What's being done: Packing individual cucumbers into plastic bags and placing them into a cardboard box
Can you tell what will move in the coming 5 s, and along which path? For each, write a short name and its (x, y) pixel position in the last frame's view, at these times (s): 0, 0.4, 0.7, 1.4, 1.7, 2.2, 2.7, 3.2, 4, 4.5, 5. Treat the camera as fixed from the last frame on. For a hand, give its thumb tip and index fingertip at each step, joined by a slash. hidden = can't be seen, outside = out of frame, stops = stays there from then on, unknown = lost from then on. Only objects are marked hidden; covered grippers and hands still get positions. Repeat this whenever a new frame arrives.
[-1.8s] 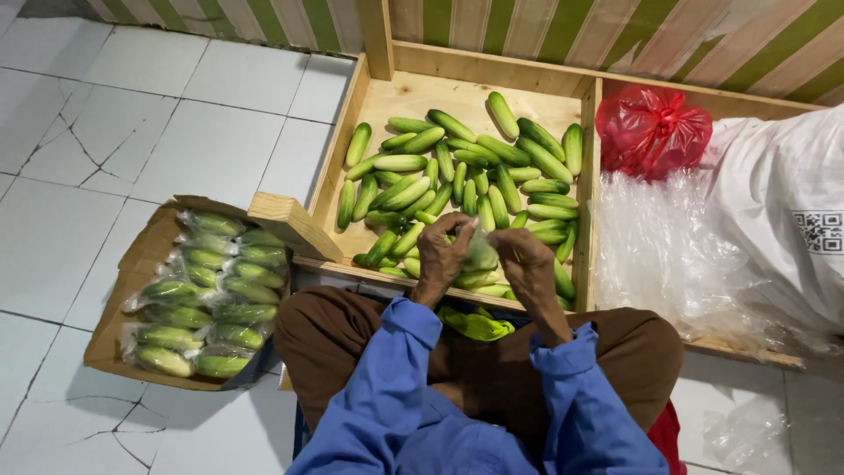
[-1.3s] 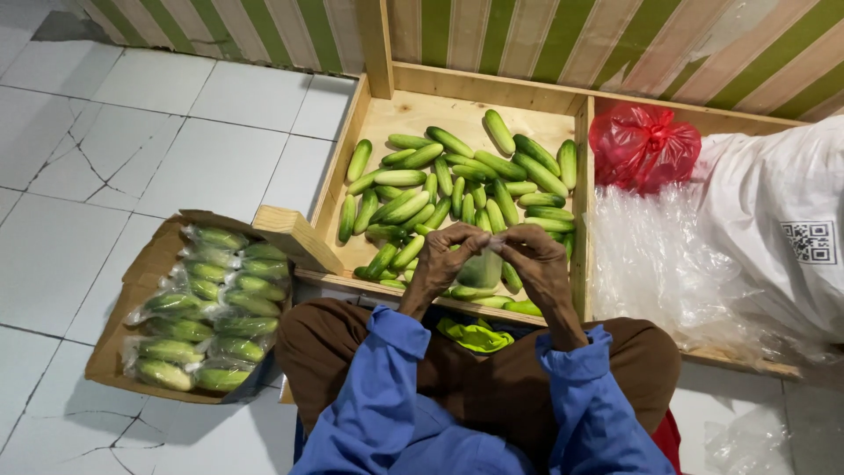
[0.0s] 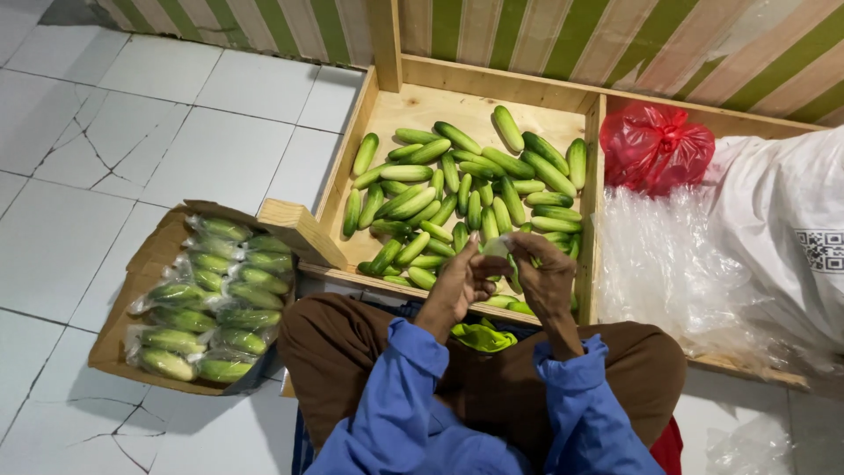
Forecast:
cucumber wrapped in clear plastic: (496, 256) (485, 263) (459, 249) (475, 271) (473, 272) (468, 264) (461, 260) (439, 268) (345, 278) (262, 261) (267, 249)
left hand: (475, 233)/(505, 262) (487, 236)/(475, 257) (472, 263)/(473, 269) (473, 258)/(469, 250) (470, 261)/(462, 247) (468, 258)/(464, 241) (451, 247)/(449, 247) (421, 251)/(422, 252) (295, 277)/(298, 278) (224, 263)/(225, 272) (240, 246)/(232, 252)
right hand: (509, 243)/(511, 233) (491, 273)/(487, 269) (483, 278)/(482, 273) (483, 253)/(483, 247) (473, 256)/(477, 250) (470, 260)/(465, 245) (458, 275)/(469, 245) (446, 264)/(447, 251) (349, 289)/(350, 269) (275, 276)/(290, 270) (281, 262)/(278, 241)

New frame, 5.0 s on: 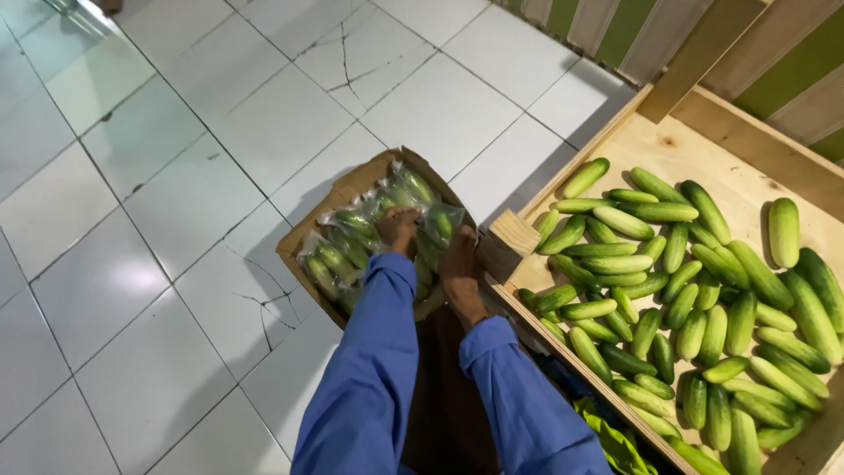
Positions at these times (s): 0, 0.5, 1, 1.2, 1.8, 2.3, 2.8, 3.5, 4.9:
left hand: (419, 209)/(410, 211) (416, 212)/(414, 210) (418, 211)/(414, 209) (418, 213)/(416, 213) (417, 215)/(418, 214) (415, 214)/(416, 214) (416, 214)/(418, 210) (423, 241)/(425, 238) (635, 360)/(640, 343)
right hand: (453, 251)/(461, 229) (440, 248)/(443, 237) (439, 249)/(442, 239) (429, 258)/(434, 245) (437, 269)/(443, 243) (437, 266)/(444, 248) (436, 262)/(440, 248) (432, 275)/(439, 273) (653, 385)/(662, 379)

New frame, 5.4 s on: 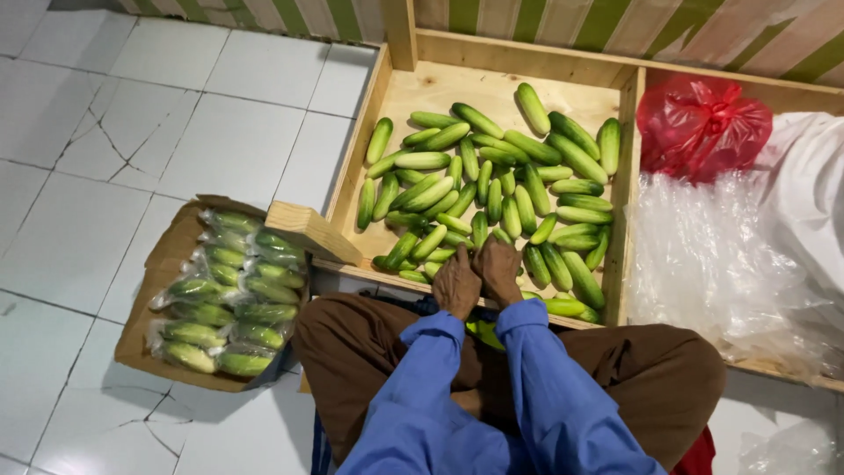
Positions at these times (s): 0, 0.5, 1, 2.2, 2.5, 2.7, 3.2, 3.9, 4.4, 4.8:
neon yellow-green cloth: (485, 331) (485, 331) (485, 331) (526, 323) (456, 337) (498, 289) (492, 297) (473, 334) (490, 332) (522, 286)
green cucumber: hidden hidden (459, 253) (451, 284) (472, 292) (487, 327) (482, 330) (483, 308) (488, 301) (494, 324)
left hand: (466, 265)/(463, 245) (468, 245)/(460, 240) (467, 251)/(456, 251) (438, 267)/(445, 259) (458, 281)/(470, 272) (481, 299)/(488, 291) (485, 303)/(487, 291) (466, 291)/(477, 281) (459, 285)/(483, 274) (496, 298)/(495, 288)
right hand: (482, 248)/(487, 244) (489, 245)/(494, 238) (469, 273)/(473, 254) (546, 327)/(547, 312) (477, 359)/(471, 335) (516, 303)/(517, 282) (512, 300)/(515, 284) (492, 336)/(489, 318) (508, 339)/(504, 315) (525, 287)/(528, 269)

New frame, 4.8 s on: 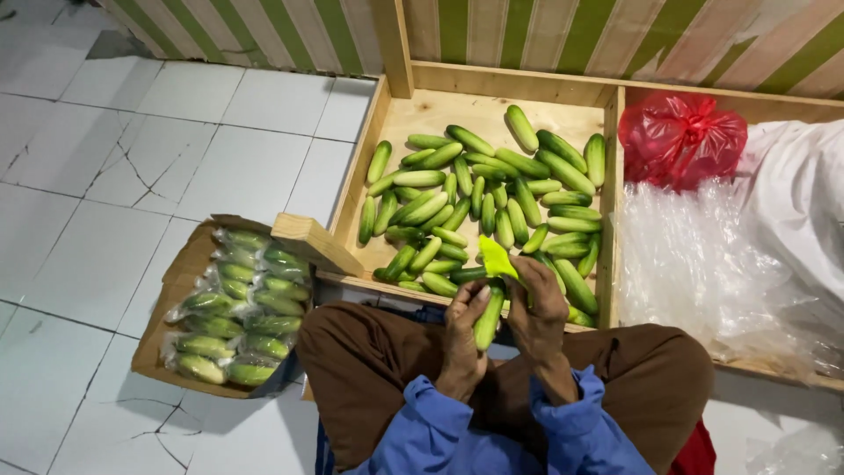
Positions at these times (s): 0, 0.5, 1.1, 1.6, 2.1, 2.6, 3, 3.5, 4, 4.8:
neon yellow-green cloth: (497, 260) (494, 274) (495, 264) (509, 275) (492, 333) (501, 330) stops
green cucumber: (488, 315) (487, 319) (489, 316) (490, 319) (465, 291) (546, 269) (620, 266) (608, 272) (614, 267) (490, 271)
left hand: (488, 290)/(488, 283) (488, 291)/(486, 276) (482, 289)/(484, 284) (483, 293)/(490, 294) (450, 269)/(462, 270) (552, 242)/(555, 249) (631, 241)/(631, 252) (621, 251)/(619, 257) (623, 245)/(616, 235) (466, 232)/(471, 224)
right hand: (514, 278)/(515, 260) (511, 287)/(511, 270) (510, 282)/(513, 265) (521, 293)/(520, 282) (496, 342)/(494, 334) (624, 269)/(631, 256) (671, 273)/(668, 271) (676, 273)/(672, 271) (695, 256)/(695, 241) (499, 279)/(506, 269)

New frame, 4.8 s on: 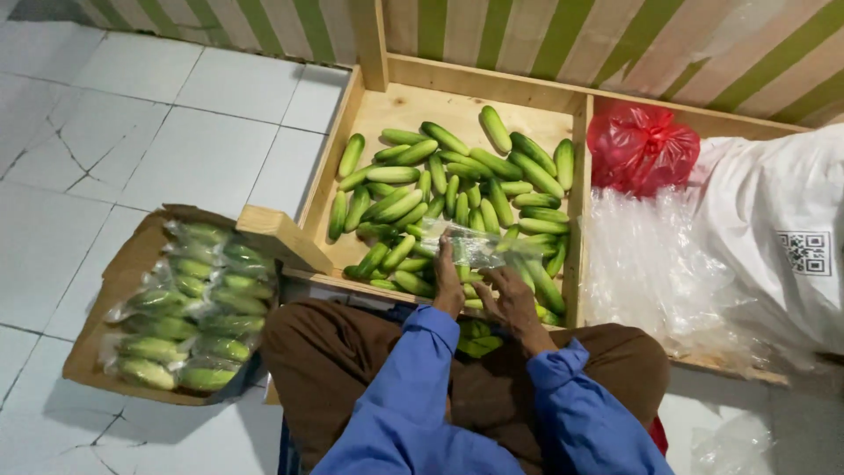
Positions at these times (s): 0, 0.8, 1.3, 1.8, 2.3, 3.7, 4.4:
green cucumber: (464, 274) (489, 271) (506, 272) (507, 269) (512, 269) (516, 268) (485, 268)
clear plastic bag: (477, 247) (477, 242) (443, 211) (453, 231) (449, 238) (441, 248) (477, 269)
left hand: (442, 235)/(445, 227) (444, 244)/(456, 245) (444, 243)/(450, 218) (458, 277)/(460, 243) (480, 280)/(478, 272) (462, 258)/(458, 257) (484, 249)/(487, 253)
right hand: (473, 283)/(480, 272) (482, 280)/(489, 269) (487, 265)/(484, 255) (480, 270)/(491, 267) (486, 271)/(498, 263) (522, 266)/(529, 241) (475, 280)/(481, 256)

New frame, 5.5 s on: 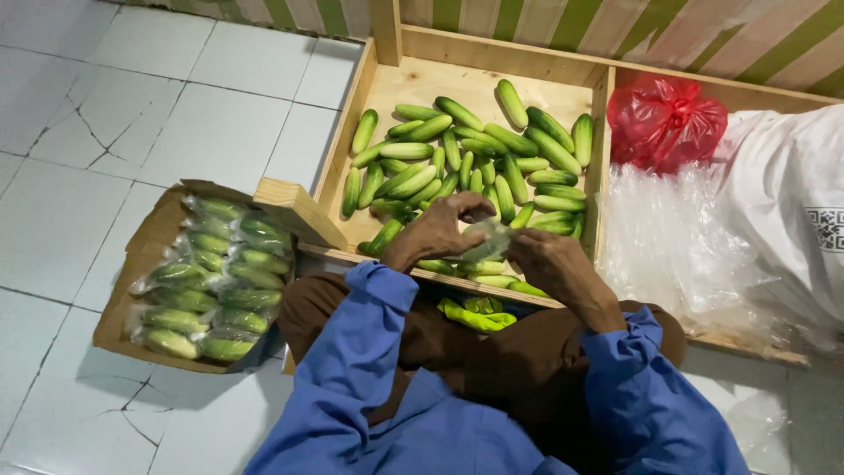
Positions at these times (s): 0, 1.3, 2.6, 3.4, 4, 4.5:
green cucumber: (485, 243) (502, 250) (494, 275) (502, 268) (489, 266) (486, 272)
clear plastic bag: (485, 240) (504, 246) (497, 271) (506, 264) (491, 264) (490, 269)
left hand: (483, 234)/(493, 210) (489, 240)/(489, 226) (521, 255)/(514, 249) (519, 256)/(521, 247) (506, 246)/(499, 229) (500, 257)/(505, 253)
right hand: (502, 253)/(506, 252) (533, 248)/(540, 222) (511, 268)/(513, 242) (523, 253)/(526, 246) (506, 258)/(511, 251) (507, 259)/(512, 249)

